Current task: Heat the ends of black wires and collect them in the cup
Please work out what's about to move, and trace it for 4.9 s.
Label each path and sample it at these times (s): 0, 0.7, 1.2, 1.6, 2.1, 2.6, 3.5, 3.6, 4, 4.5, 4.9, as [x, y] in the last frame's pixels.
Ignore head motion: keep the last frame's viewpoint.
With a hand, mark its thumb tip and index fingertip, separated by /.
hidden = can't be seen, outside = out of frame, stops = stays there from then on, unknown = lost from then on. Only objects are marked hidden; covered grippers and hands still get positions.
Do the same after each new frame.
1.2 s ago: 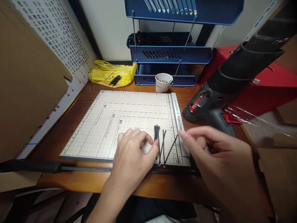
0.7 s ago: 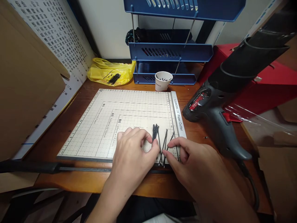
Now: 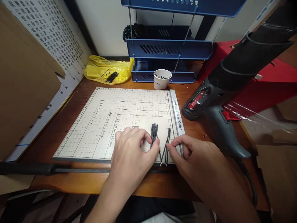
bundle of short black wires: [160, 142] [159, 141] [159, 141] [160, 141] [159, 137] [159, 135] [158, 142] stops
left hand: [155, 140]/[149, 147] [163, 139]/[147, 148] [163, 141]/[147, 148] [163, 141]/[148, 147] [165, 141]/[170, 137] [171, 145]/[180, 146] [147, 136]/[147, 142] [147, 136]/[148, 142] [152, 135]/[149, 141] [151, 134]/[148, 138] [154, 136]/[147, 139]
right hand: [168, 145]/[173, 151] [173, 135]/[172, 136] [170, 130]/[167, 132] [169, 131]/[170, 130] [167, 125]/[172, 115] [163, 130]/[169, 112] [168, 151]/[166, 154] [170, 155]/[167, 162] [172, 151]/[172, 159] [165, 149]/[175, 159] [166, 142]/[172, 148]

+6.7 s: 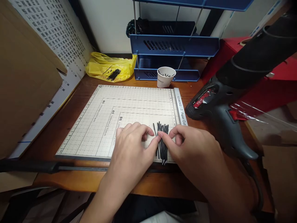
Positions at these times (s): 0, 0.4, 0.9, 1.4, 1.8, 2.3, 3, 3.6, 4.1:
bundle of short black wires: [162, 142] [164, 143] [164, 143] [164, 143] [164, 143] [164, 142] [163, 134] [162, 127] [154, 117]
left hand: [157, 135]/[153, 138] [156, 136]/[153, 138] [158, 135]/[153, 138] [157, 135]/[152, 138] [155, 134]/[152, 138] [156, 134]/[152, 138] [150, 138]/[158, 137] [149, 136]/[155, 134] [161, 130]/[167, 135]
right hand: [164, 134]/[173, 142] [167, 134]/[174, 139] [164, 127]/[171, 133] [164, 125]/[171, 132] [163, 125]/[170, 131] [161, 127]/[169, 131] [166, 145]/[171, 147] [170, 135]/[176, 142] [162, 129]/[162, 142]

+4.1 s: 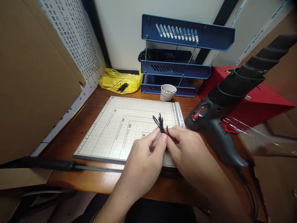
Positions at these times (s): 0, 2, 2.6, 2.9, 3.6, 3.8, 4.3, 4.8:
white paper cup: [168, 93] hidden [158, 87] [164, 90] [167, 92] stops
bundle of short black wires: [123, 87] [123, 87] [123, 87] [123, 87] [123, 85] [124, 85] [125, 85] [120, 77]
left hand: [167, 136]/[171, 141] [155, 135]/[157, 132] [156, 136]/[157, 134] [158, 137]/[158, 134] [125, 86]/[121, 85] [124, 89]/[121, 87] [127, 86]/[124, 84] [125, 80]/[119, 82]

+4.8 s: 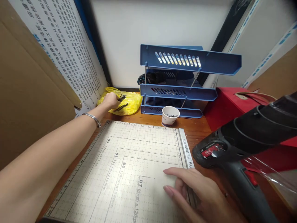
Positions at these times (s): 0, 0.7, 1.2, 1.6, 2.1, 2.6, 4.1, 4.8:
bundle of short black wires: [120, 98] [176, 183] [175, 188] [176, 188] [174, 185] [174, 183] [177, 185] [170, 183]
left hand: [125, 101]/[119, 103] [152, 179]/[158, 185] [165, 181]/[163, 183] [166, 177]/[167, 179] [164, 175]/[164, 181] [164, 174]/[163, 179] [169, 186]/[167, 188] [155, 172]/[156, 181]
right hand: [173, 186]/[167, 177] [181, 188]/[177, 169] [184, 185]/[180, 182] [185, 179]/[184, 186] [181, 181]/[179, 188] [187, 170]/[185, 174] [188, 188]/[187, 200] [184, 175]/[179, 178]

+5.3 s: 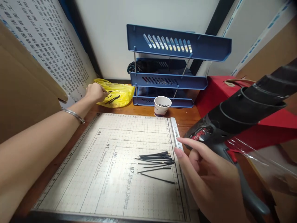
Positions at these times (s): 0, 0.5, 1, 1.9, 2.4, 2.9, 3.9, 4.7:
bundle of short black wires: [156, 162] [156, 162] [156, 162] [156, 162] [156, 162] [156, 162] [163, 172] [164, 171]
small bunch of black wires: hidden hidden [160, 155] [157, 141] [116, 97] [113, 101] stops
right hand: [178, 151]/[177, 142] [180, 150]/[178, 148] [179, 152]/[178, 152] [181, 150]/[180, 152] [180, 149]/[179, 156] [177, 155]/[173, 159] [178, 164]/[175, 171] [181, 165]/[180, 170]

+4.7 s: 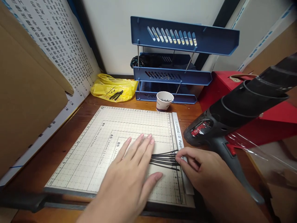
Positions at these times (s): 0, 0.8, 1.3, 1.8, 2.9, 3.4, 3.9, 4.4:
bundle of short black wires: [163, 160] [163, 159] [163, 159] [163, 159] [165, 160] [170, 162] [174, 162] [174, 162]
small bunch of black wires: [116, 95] [119, 92] [119, 91] [118, 89] hidden hidden hidden hidden
left hand: [163, 176]/[159, 144] [121, 96]/[116, 94] unknown
right hand: [180, 156]/[179, 161] [181, 152]/[177, 156] [180, 152]/[177, 155] [180, 150]/[178, 155] unknown

